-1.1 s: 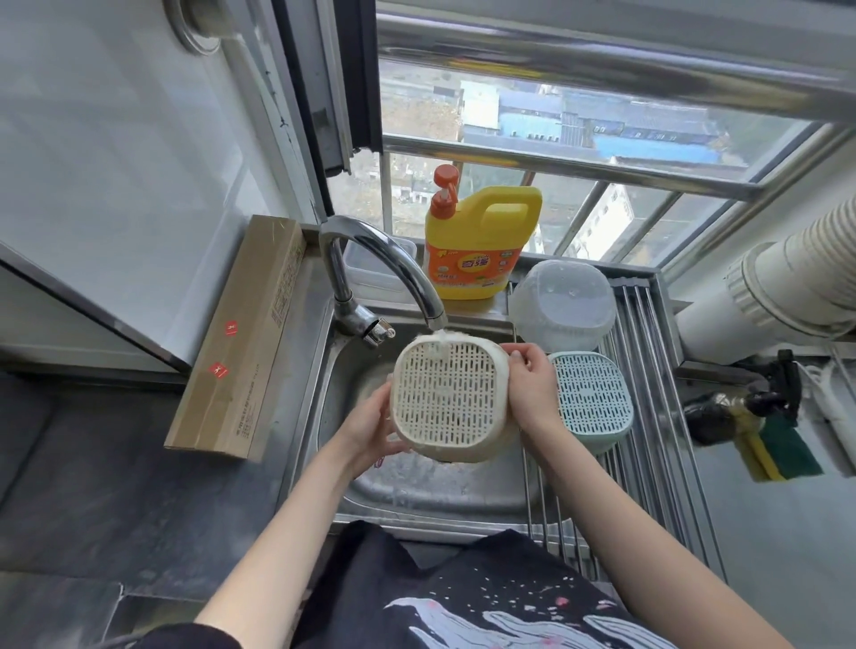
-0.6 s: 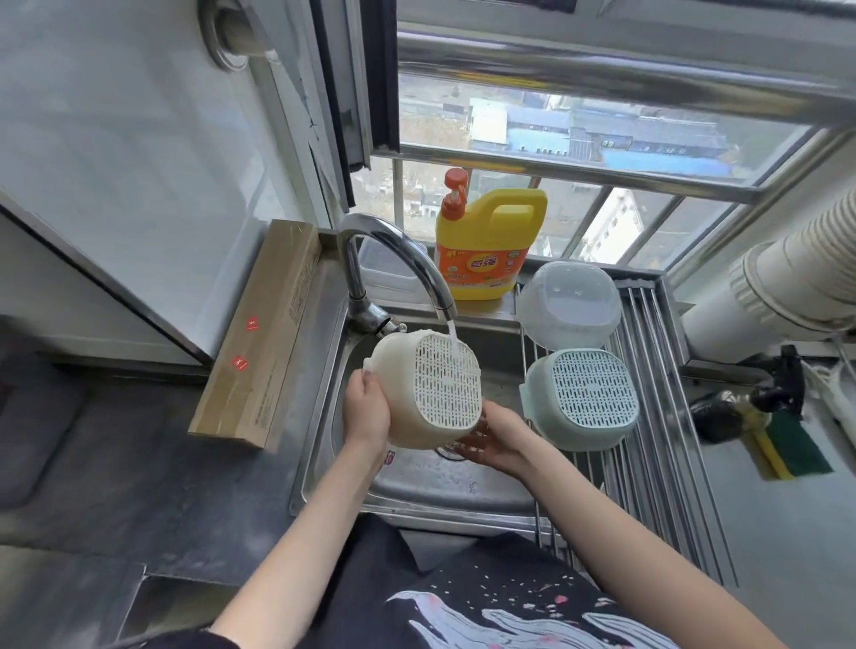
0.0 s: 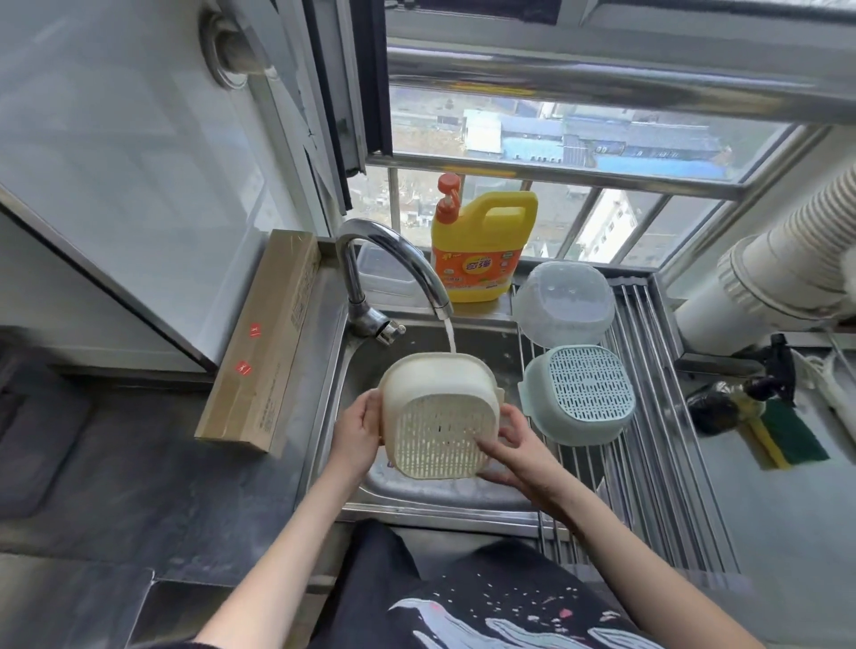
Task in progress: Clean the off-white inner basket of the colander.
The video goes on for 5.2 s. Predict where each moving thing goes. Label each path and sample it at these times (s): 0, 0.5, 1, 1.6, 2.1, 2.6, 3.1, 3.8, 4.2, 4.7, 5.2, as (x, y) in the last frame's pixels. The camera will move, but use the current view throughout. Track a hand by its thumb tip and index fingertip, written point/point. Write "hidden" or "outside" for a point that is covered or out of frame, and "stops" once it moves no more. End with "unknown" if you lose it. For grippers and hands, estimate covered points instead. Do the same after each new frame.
off-white colander basket: (440, 413) (474, 449) (467, 450) (457, 411) (457, 436) (455, 443) (459, 433) (460, 420) (561, 477) (589, 492) (588, 490)
chrome faucet handle: (388, 331) (389, 330) (374, 316) (382, 329) stops
left hand: (377, 386)/(397, 394) (382, 327)/(417, 341) (384, 319)/(381, 299) (404, 387)/(422, 416) (405, 428)/(421, 426) (398, 430)/(412, 424) (406, 419)/(421, 418) (404, 420)/(409, 418) (498, 480)/(492, 483) (526, 467)/(522, 483) (523, 483)/(525, 488)
right hand: (466, 434)/(480, 410) (490, 482)/(515, 427) (482, 478)/(503, 426) (494, 410)/(490, 426) (527, 433)/(525, 430) (563, 416)/(553, 368) (476, 433)/(502, 395) (489, 417)/(499, 377) (610, 475)/(607, 439) (635, 489)/(640, 464) (641, 480)/(640, 450)

